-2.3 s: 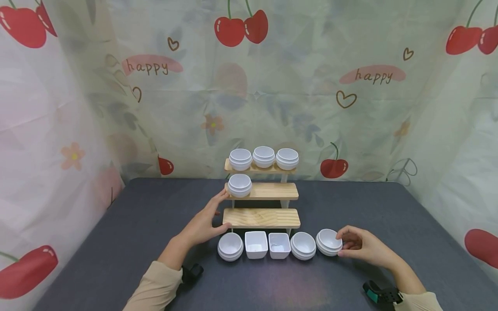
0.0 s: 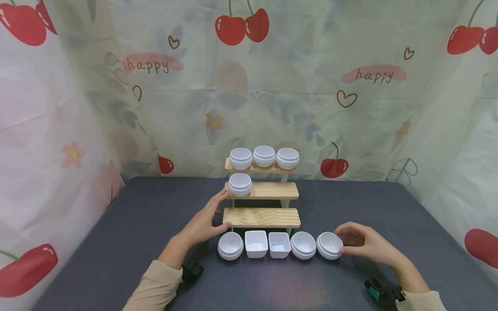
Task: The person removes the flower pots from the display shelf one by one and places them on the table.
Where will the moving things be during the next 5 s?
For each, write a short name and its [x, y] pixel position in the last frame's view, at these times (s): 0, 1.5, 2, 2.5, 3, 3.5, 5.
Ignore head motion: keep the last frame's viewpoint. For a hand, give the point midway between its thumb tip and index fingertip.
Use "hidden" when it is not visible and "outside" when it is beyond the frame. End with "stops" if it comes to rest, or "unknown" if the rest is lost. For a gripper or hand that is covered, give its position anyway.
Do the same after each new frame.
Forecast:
round white flower pot: [240, 185] [240, 185] [240, 185] [239, 185] [240, 185] [240, 185] [241, 196]
right hand: [333, 237] [270, 196] [253, 188] [245, 186] [245, 186] [246, 186] [247, 198]

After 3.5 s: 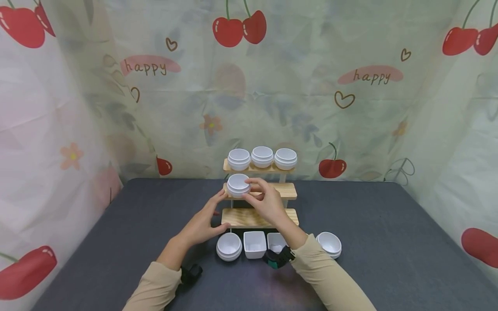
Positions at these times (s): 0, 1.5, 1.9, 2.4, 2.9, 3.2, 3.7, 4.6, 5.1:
round white flower pot: [238, 186] [239, 197] [239, 200] [238, 205] [237, 211] [237, 215] [236, 220] [234, 232] [233, 240]
right hand: [244, 187] [245, 199] [246, 202] [245, 207] [245, 212] [244, 215] [244, 221] [242, 233] [241, 240]

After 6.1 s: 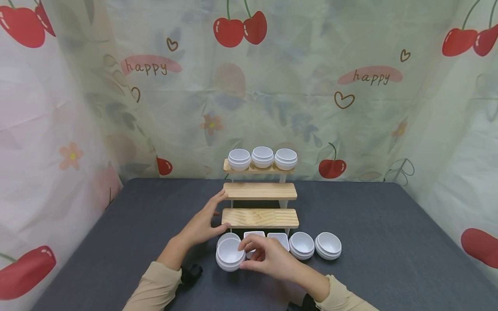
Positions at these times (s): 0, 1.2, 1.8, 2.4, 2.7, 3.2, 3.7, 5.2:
round white flower pot: [230, 255] [228, 265] [228, 269] [228, 272] stops
right hand: [240, 254] [238, 264] [238, 268] [238, 271] [238, 272] [238, 274] [238, 274] [245, 245]

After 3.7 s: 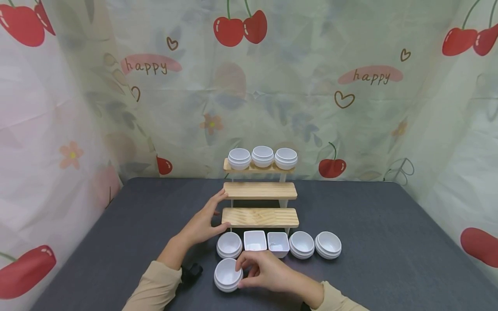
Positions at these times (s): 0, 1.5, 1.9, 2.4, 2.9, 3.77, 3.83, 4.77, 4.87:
right hand: [239, 273] [245, 244] [257, 214] [282, 178] [292, 163] [288, 159] stops

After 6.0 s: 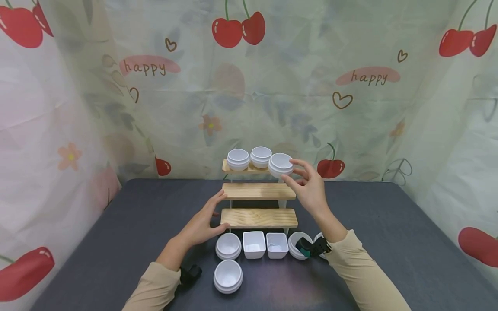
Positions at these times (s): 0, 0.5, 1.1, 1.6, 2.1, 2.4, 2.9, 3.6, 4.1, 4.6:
round white flower pot: [281, 165] [278, 171] [273, 181] [271, 189] [268, 198] [266, 204] [261, 216] [258, 227] [258, 234] [257, 239]
right hand: [285, 168] [282, 174] [278, 184] [277, 192] [273, 202] [272, 208] [268, 219] [267, 229] [266, 235] [265, 241]

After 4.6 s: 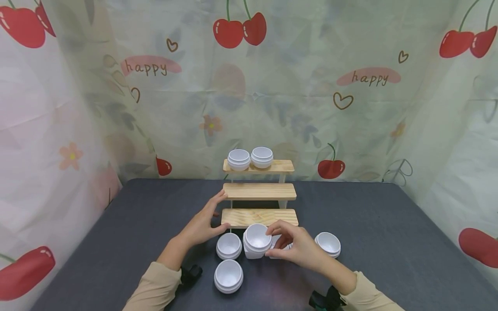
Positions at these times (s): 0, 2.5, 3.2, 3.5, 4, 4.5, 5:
round white flower pot: [258, 238] [257, 264] [257, 269] stops
right hand: [265, 241] [266, 265] [267, 268] stops

